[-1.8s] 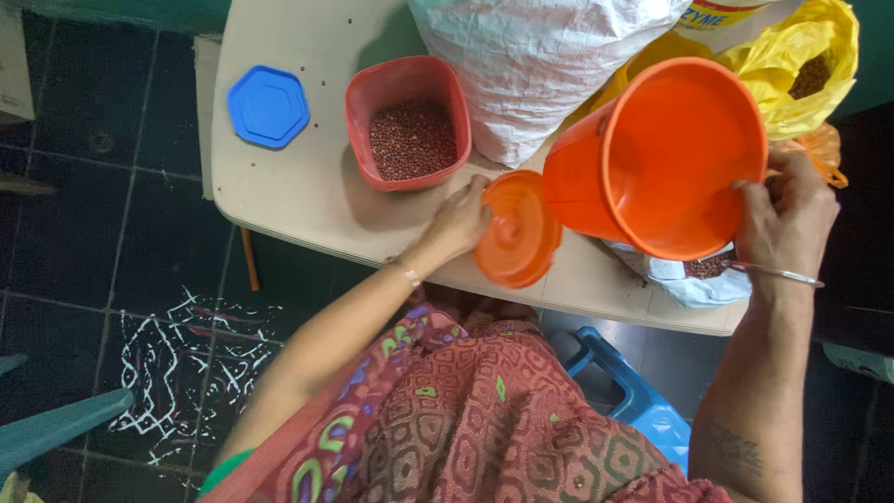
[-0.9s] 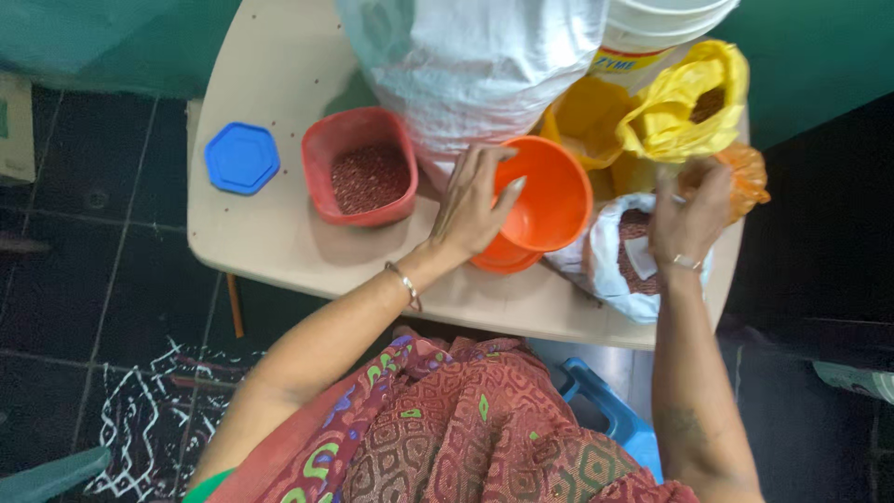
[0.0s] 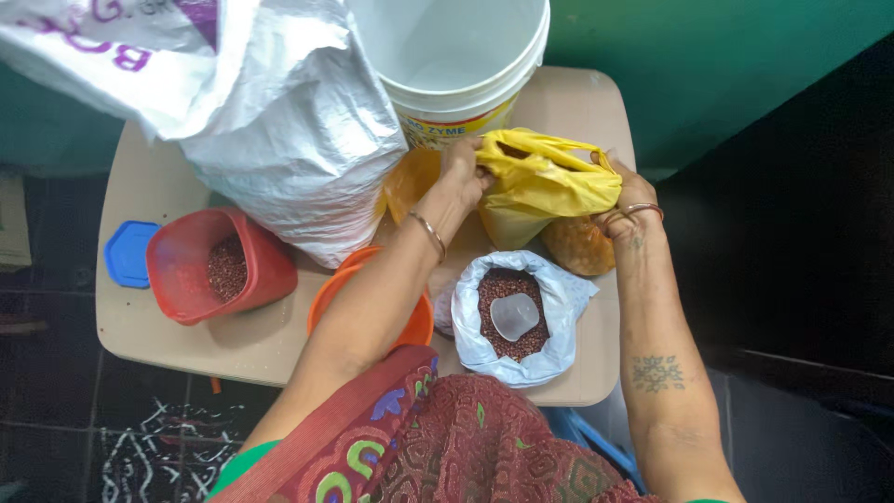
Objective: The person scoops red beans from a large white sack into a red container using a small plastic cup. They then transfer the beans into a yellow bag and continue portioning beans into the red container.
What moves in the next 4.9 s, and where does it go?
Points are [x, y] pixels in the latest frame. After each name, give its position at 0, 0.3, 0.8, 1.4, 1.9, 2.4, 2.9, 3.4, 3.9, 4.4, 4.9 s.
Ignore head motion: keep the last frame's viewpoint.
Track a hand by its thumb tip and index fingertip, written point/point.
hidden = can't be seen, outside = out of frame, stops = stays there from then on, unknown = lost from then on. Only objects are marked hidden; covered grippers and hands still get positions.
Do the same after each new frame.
round orange container: [398, 310] [398, 310] [398, 310] [398, 310] [398, 310] [398, 310] [398, 310] [258, 387] [12, 336] [22, 238] [285, 294]
yellow plastic bag of beans: [545, 176] [531, 181] [521, 173] [507, 185] [508, 179] [514, 179] [532, 176] stops
red square container: [217, 265] [217, 265] [217, 265] [217, 265] [217, 265] [217, 265] [217, 265] [217, 265] [217, 265] [243, 291] [384, 357]
left hand: [480, 139]/[493, 138] [472, 140]/[487, 142] [500, 178]/[481, 171] [453, 179]/[480, 180] [458, 183]/[471, 191] [504, 228]/[504, 187] [390, 269]/[375, 227] [306, 337]/[299, 303] [32, 350]/[42, 317] [21, 272]/[34, 254] [209, 301]/[214, 291]
right hand: [613, 150]/[591, 155] [600, 173]/[598, 182] [547, 201]/[553, 183] [564, 178]/[585, 168] [562, 130]/[567, 142] [545, 188]/[568, 175] [539, 317]/[571, 296] [386, 315]/[402, 299] [282, 290]/[308, 282] [295, 300]/[297, 292] [452, 411]/[454, 392]

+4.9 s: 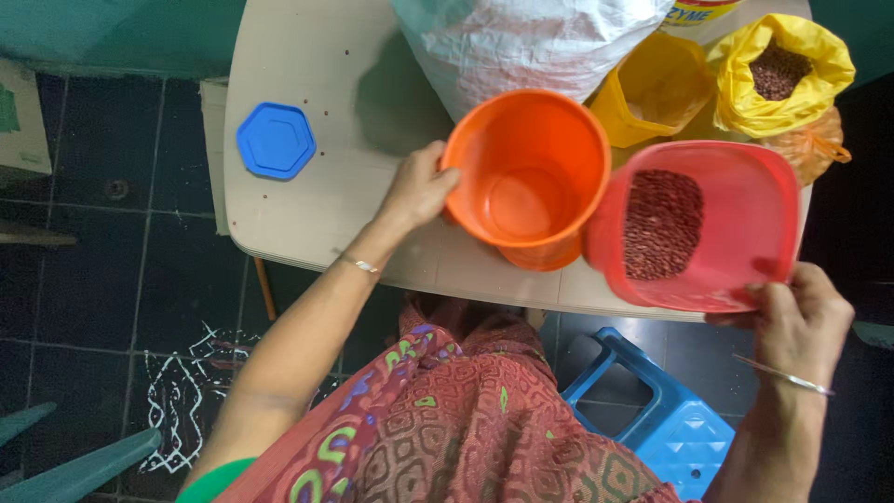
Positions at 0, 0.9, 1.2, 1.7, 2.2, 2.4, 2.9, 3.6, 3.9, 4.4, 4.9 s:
round orange lid: [542, 257] [541, 223] [536, 222] [425, 167] [442, 156] [447, 161] stops
round orange container: [527, 172] [432, 173] stops
red square container: [694, 226] [662, 178] [676, 185] [634, 194] [596, 185] [612, 190] [604, 179] [638, 176] [636, 168] [640, 167] [661, 162]
small clear plastic cup: [735, 219] [735, 219] [735, 219] [735, 219] [735, 219] [735, 219] [746, 214] [714, 234] [704, 232] [732, 225] [748, 186]
left hand: [445, 173]/[443, 165] [519, 267]/[519, 257] [524, 268]/[526, 262] [408, 232]/[423, 222] [507, 245]/[500, 203] [573, 244]/[554, 188] [538, 192]/[534, 153] [560, 171]/[562, 146] [564, 165]/[563, 142] [568, 164]/[565, 137] [589, 157]/[588, 124]
right hand: [763, 285]/[754, 269] [727, 238]/[714, 230] [745, 245]/[733, 235] [680, 244]/[675, 231] [623, 223]/[626, 224] [642, 225]/[637, 229] [755, 243]/[757, 202] [711, 241]/[725, 211] [696, 233]/[720, 219] [720, 248]/[736, 244] [747, 222]/[759, 210]

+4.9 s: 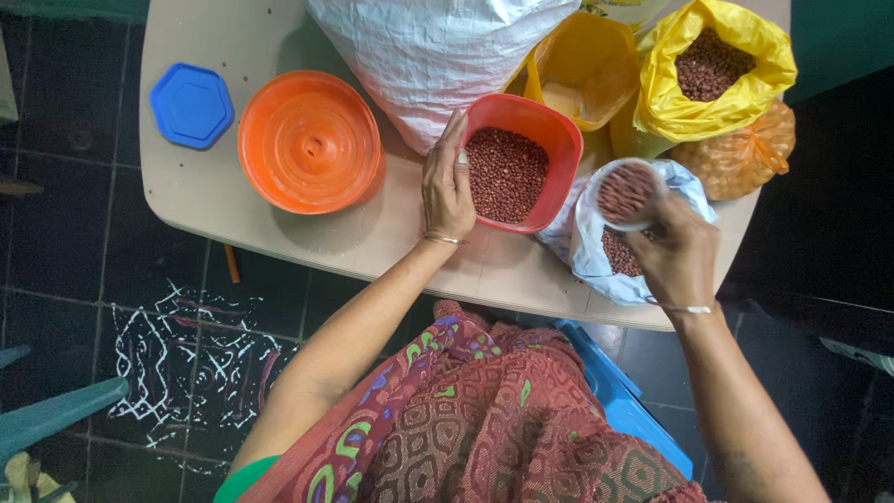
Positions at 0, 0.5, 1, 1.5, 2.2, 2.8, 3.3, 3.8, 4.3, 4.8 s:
small clear plastic cup: [627, 194] [512, 178] [527, 175] [654, 175] [642, 215] [635, 239] [628, 200] [507, 185] [509, 190] [642, 214]
right hand: [623, 232]/[633, 220] [514, 180]/[504, 166] [532, 200]/[509, 142] [630, 208]/[665, 142] [613, 231]/[611, 219] [624, 268]/[635, 259] [618, 237]/[630, 227] [505, 174]/[520, 157] [505, 195]/[518, 163] [628, 219]/[653, 197]

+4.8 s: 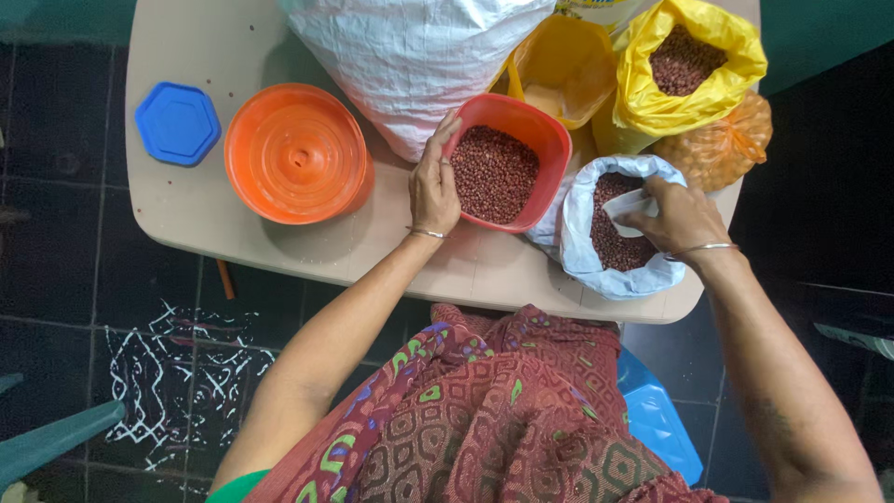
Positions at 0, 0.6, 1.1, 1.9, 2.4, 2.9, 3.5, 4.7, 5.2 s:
small clear plastic cup: [630, 212] [599, 210] [621, 224] [529, 181] [520, 188] [616, 245] [609, 212] [503, 174] [631, 212]
right hand: [616, 217]/[639, 196] [597, 226]/[598, 219] [613, 251]/[623, 242] [538, 199]/[551, 181] [516, 169]/[540, 181] [616, 251]/[630, 245] [606, 232]/[609, 223] [503, 135]/[518, 172] [610, 202]/[646, 209]

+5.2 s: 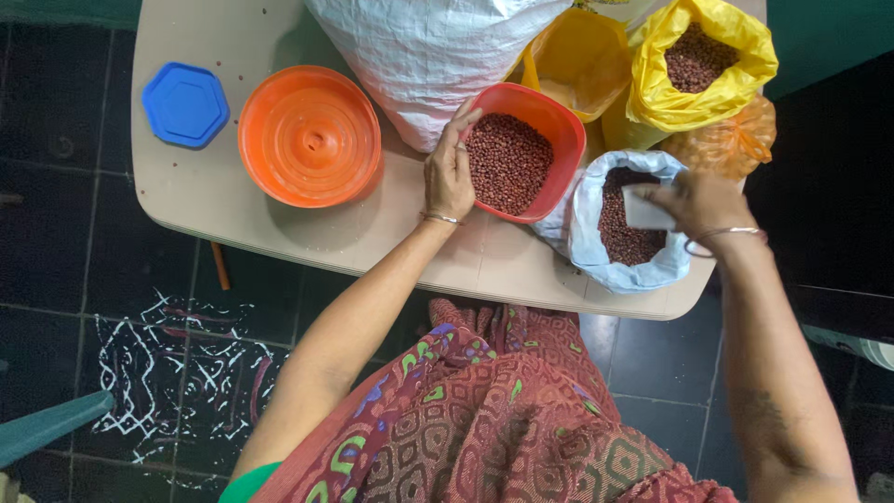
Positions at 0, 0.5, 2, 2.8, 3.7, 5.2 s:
red square container: [518, 154] [521, 157] [502, 154] [501, 164] [507, 165] [492, 169]
small clear plastic cup: [648, 207] hidden [520, 175] [606, 264] [599, 218] [557, 191]
left hand: [454, 148]/[475, 109] [457, 146]/[478, 114] [446, 154]/[462, 119] [441, 174]/[460, 138] [448, 170]/[466, 136] [436, 169]/[453, 121]
right hand: [629, 197]/[664, 205] [611, 226]/[617, 221] [526, 145]/[537, 165] [609, 266]/[617, 247] [587, 231]/[594, 225] [584, 218]/[586, 200]

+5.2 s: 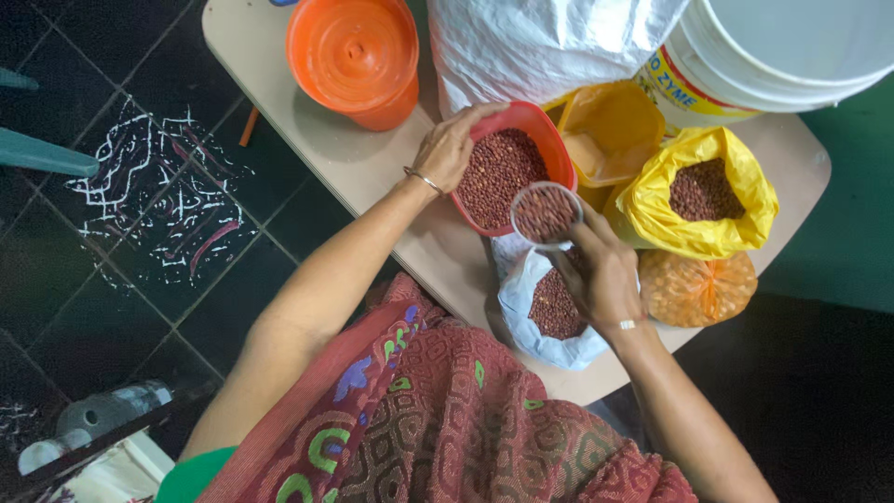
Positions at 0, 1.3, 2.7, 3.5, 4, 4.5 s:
red square container: [508, 166] [548, 168] [549, 182] [538, 171] [542, 182] [538, 186]
small clear plastic cup: [546, 215] [570, 313] [609, 260] [548, 206] [565, 311] [573, 277]
left hand: [462, 135]/[502, 101] [517, 123]/[558, 92] [518, 130]/[557, 108] [513, 127]/[551, 113] [510, 133]/[542, 130] [506, 139]/[537, 137]
right hand: [553, 253]/[564, 238] [565, 304]/[591, 306] [603, 292]/[619, 276] [543, 197]/[566, 205] [559, 304]/[590, 299] [565, 276]/[584, 269]

